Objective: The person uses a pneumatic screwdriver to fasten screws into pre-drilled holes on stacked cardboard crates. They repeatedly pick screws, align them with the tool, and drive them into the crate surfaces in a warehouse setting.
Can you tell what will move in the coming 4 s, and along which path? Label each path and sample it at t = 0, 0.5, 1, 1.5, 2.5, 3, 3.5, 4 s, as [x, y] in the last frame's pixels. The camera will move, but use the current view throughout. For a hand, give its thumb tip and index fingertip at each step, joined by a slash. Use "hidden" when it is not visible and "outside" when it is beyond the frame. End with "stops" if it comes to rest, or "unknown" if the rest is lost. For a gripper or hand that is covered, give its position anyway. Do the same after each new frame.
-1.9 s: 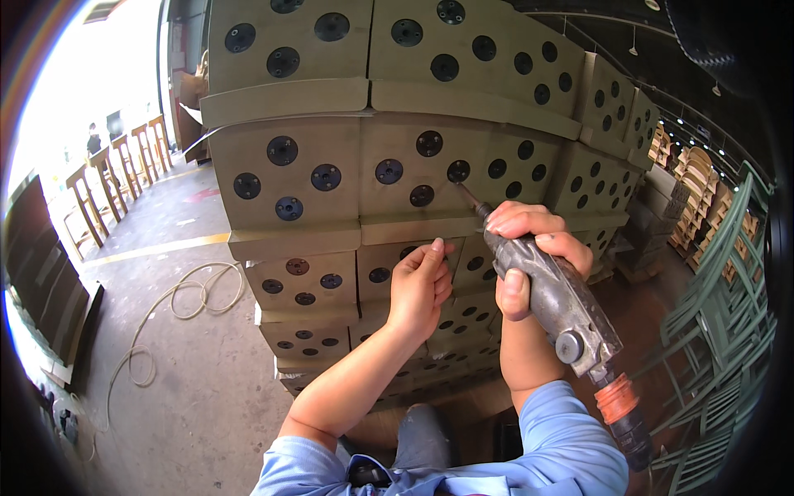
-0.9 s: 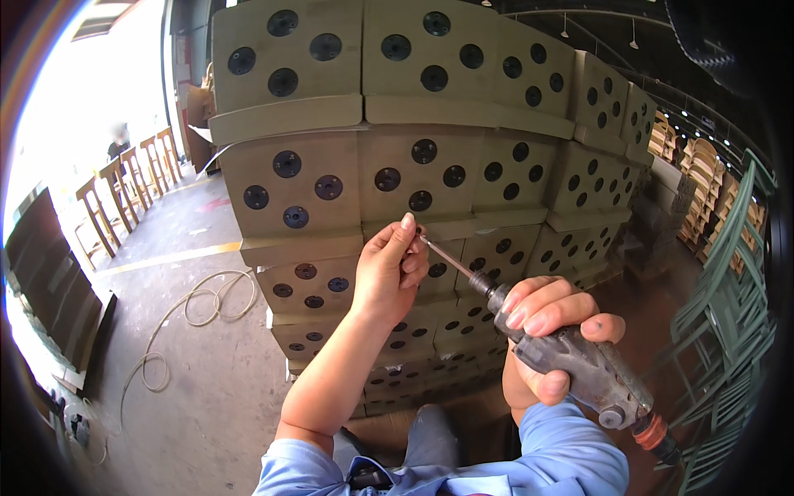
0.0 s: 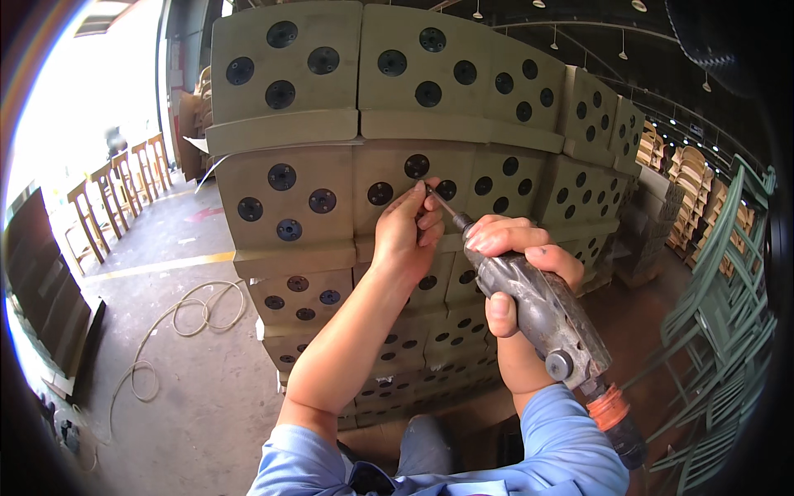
pneumatic screwdriver with air hose: [543, 312] [537, 312] [533, 306] [512, 290] [526, 364] [500, 430] [492, 435] [496, 426]
small black screw: [427, 186] [424, 181] [426, 183] [399, 177] hidden hidden hidden hidden
left hand: [417, 184]/[433, 182] [418, 181]/[433, 179] [419, 188]/[437, 189] [420, 305]/[434, 312] [350, 447]/[351, 446] [351, 362]/[352, 352] [345, 364]/[350, 363] [348, 364]/[348, 360]
right hand: [486, 298]/[532, 255] [474, 301]/[534, 250] [476, 298]/[530, 243] [458, 275]/[497, 238] [476, 370]/[541, 306] [462, 449]/[491, 400] [454, 454]/[479, 407] [459, 444]/[481, 399]

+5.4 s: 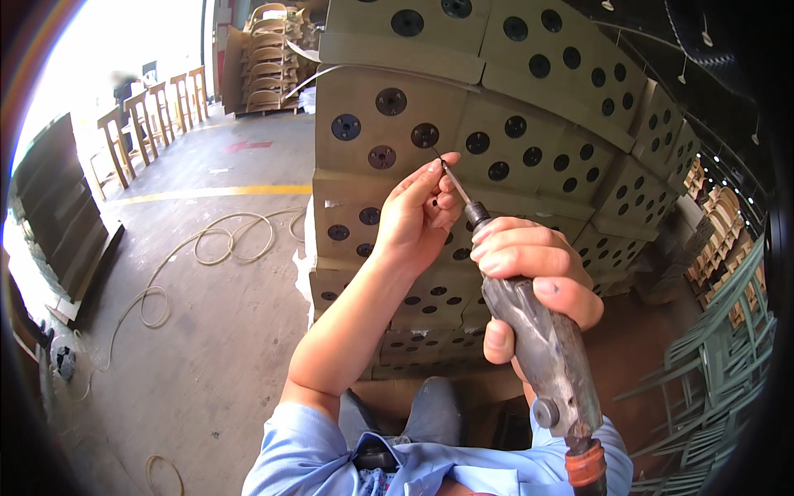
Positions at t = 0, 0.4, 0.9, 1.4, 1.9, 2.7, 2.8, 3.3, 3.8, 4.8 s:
pneumatic screwdriver with air hose: [540, 341] [524, 321] [521, 316] [515, 315] [516, 315] [517, 301] [517, 299] [494, 267] [492, 361] [510, 403]
small black screw: [440, 159] [434, 154] [433, 152] [433, 152] [434, 151] [400, 146] [394, 147] [390, 145] hidden hidden
small black screw: hidden hidden hidden hidden hidden hidden hidden hidden [356, 255] [377, 230]
left hand: [431, 165]/[452, 159] [428, 159]/[445, 154] [428, 158]/[444, 154] [429, 158]/[446, 153] [430, 159]/[446, 154] [427, 239]/[443, 238] [422, 254]/[435, 252] [394, 323]/[404, 318] [306, 232]/[347, 199] [335, 208]/[374, 166]
right hand: [478, 338]/[548, 290] [460, 302]/[525, 252] [457, 296]/[521, 246] [451, 298]/[514, 250] [456, 299]/[512, 256] [453, 280]/[521, 230] [450, 275]/[519, 225] [437, 239]/[487, 199] [450, 368]/[514, 303] [459, 416]/[512, 366]

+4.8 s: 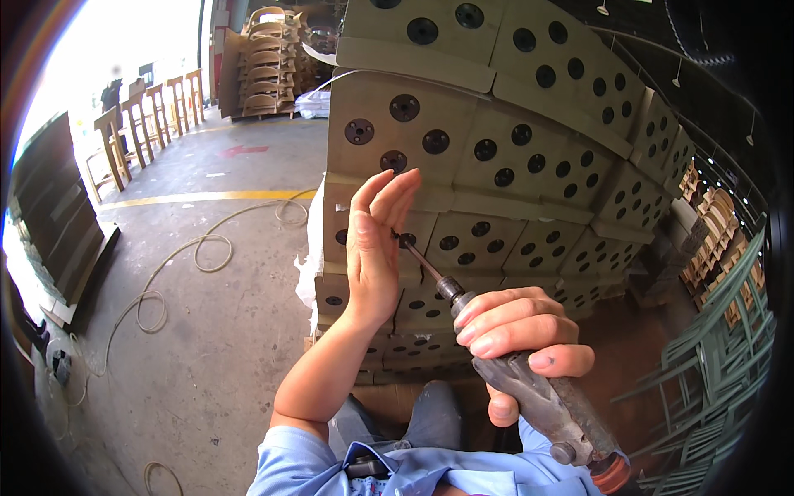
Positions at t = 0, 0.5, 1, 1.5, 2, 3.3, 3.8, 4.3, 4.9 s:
pneumatic screwdriver with air hose: [536, 394] [527, 389] [494, 344] [469, 333] [462, 330] [423, 263] [444, 290] [466, 305] [573, 450]
small black screw: [396, 234] [404, 235] [386, 176] [372, 172] [369, 174] hidden hidden hidden hidden
left hand: [356, 213]/[391, 172] [363, 208]/[404, 172] [372, 210]/[364, 191] [372, 207]/[366, 194] [381, 200]/[374, 185] [436, 409]/[462, 354] [380, 165]/[348, 102] [388, 163]/[355, 107] [504, 382]/[509, 380]
right hand: [488, 411]/[538, 360] [476, 402]/[527, 354] [431, 334]/[483, 289] [412, 317]/[457, 275] [404, 312]/[444, 272] [396, 289]/[430, 246] [388, 270]/[427, 236] [421, 297]/[472, 252] [581, 443]/[579, 439]

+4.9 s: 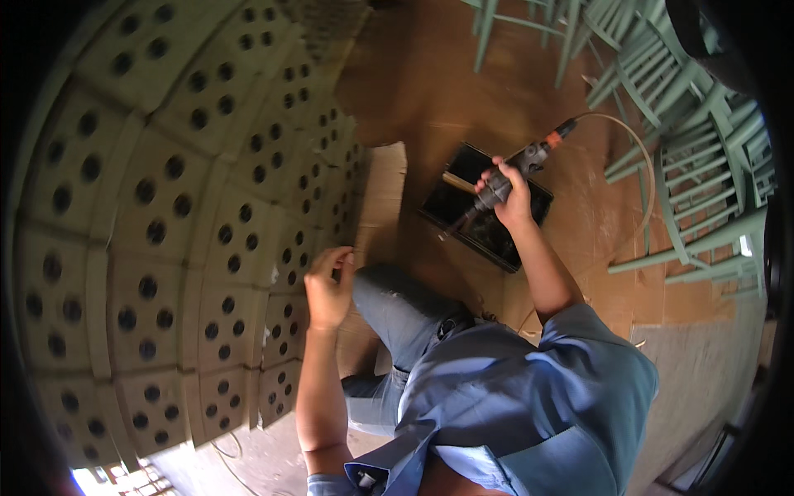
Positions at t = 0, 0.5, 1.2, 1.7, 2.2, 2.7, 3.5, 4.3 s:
pneumatic screwdriver with air hose: [506, 181] [513, 248] [515, 255] [514, 256] [514, 254] [514, 254] [515, 258] [501, 227]
handful of black screws: hidden hidden hidden [452, 208] [443, 212] [445, 214] [447, 208] [368, 313]
left hand: [347, 261]/[348, 253] [427, 254]/[427, 250] [460, 211]/[449, 196] [461, 214]/[451, 209] [442, 201]/[442, 208] [444, 206]/[447, 206] [444, 193]/[450, 200] [350, 305]/[364, 297]
right hand: [503, 168]/[496, 164] [502, 253]/[503, 255] [504, 258]/[501, 259] [503, 259]/[500, 261] [504, 256]/[502, 259] [505, 255]/[502, 258] [506, 256]/[503, 260] [496, 217]/[490, 223]

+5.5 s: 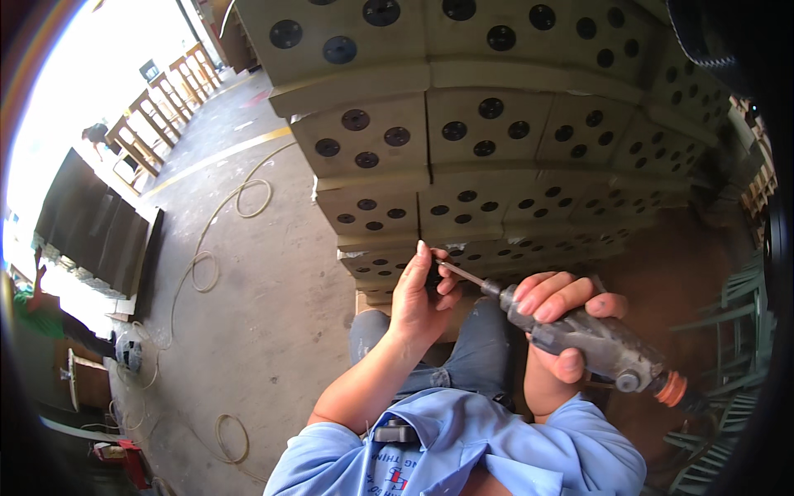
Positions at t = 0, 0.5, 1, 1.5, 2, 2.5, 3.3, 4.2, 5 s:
pneumatic screwdriver with air hose: [583, 341] [572, 273] [426, 365] [207, 304] [170, 263] [155, 261] [176, 246] [170, 245] [149, 252]
black round plastic disc: [285, 33] [285, 33] [285, 33] [285, 33] [285, 33] [285, 33] [266, 58] [247, 67] [364, 22]
handful of black screws: [434, 278] [432, 238] [381, 148] [338, 94] [342, 87] [332, 145] [311, 180] [276, 93] hidden
small black screw: [435, 258] [428, 214] [366, 102] [313, 47] [316, 46] [138, 119] [145, 121] [150, 100] hidden
left hand: [414, 246]/[438, 255] [413, 205]/[435, 209] [347, 101]/[385, 86] [295, 53]/[334, 31] [296, 51]/[334, 32] [304, 116]/[333, 106] [289, 153]/[311, 155] [286, 73]/[297, 79] [298, 37]/[305, 33]
right hand: [563, 373]/[598, 300] [559, 308]/[584, 220] [370, 337]/[397, 315] [211, 250]/[176, 223] [200, 234]/[133, 174] [183, 228]/[132, 170] [192, 201]/[143, 158] [198, 220]/[143, 159] [187, 239]/[132, 180]

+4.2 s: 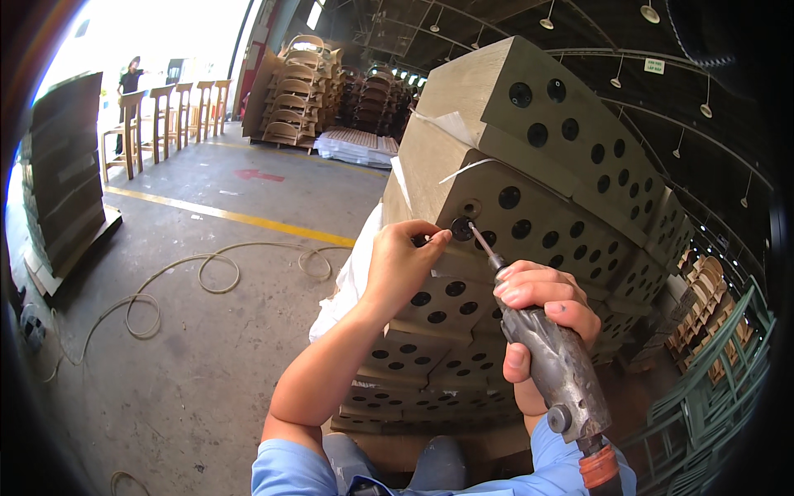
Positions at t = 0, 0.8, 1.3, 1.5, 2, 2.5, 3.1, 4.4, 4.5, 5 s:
pneumatic screwdriver with air hose: [553, 360] [552, 361] [548, 363] [547, 361] [547, 349] [539, 346] [532, 339] [531, 328] [565, 347] [626, 403]
black round plastic disc: [463, 228] [475, 209] hidden hidden hidden hidden hidden [464, 204] stops
handful of black screws: [419, 239] hidden hidden hidden hidden hidden hidden hidden hidden [416, 428]
left hand: [445, 234]/[438, 238] [458, 207]/[461, 206] [465, 206]/[463, 201] [465, 205]/[462, 197] [460, 199]/[459, 200] [461, 195]/[459, 198] [462, 197]/[459, 198] [454, 201]/[435, 199] [423, 206]/[405, 217] [413, 409]/[425, 415]
right hand: [501, 347]/[556, 310] [496, 358]/[530, 310] [492, 355]/[526, 312] [492, 352]/[526, 310] [492, 350]/[536, 297] [488, 346]/[533, 295] [480, 334]/[521, 288] [490, 324]/[531, 280] [530, 357]/[575, 299] [614, 411]/[632, 370]

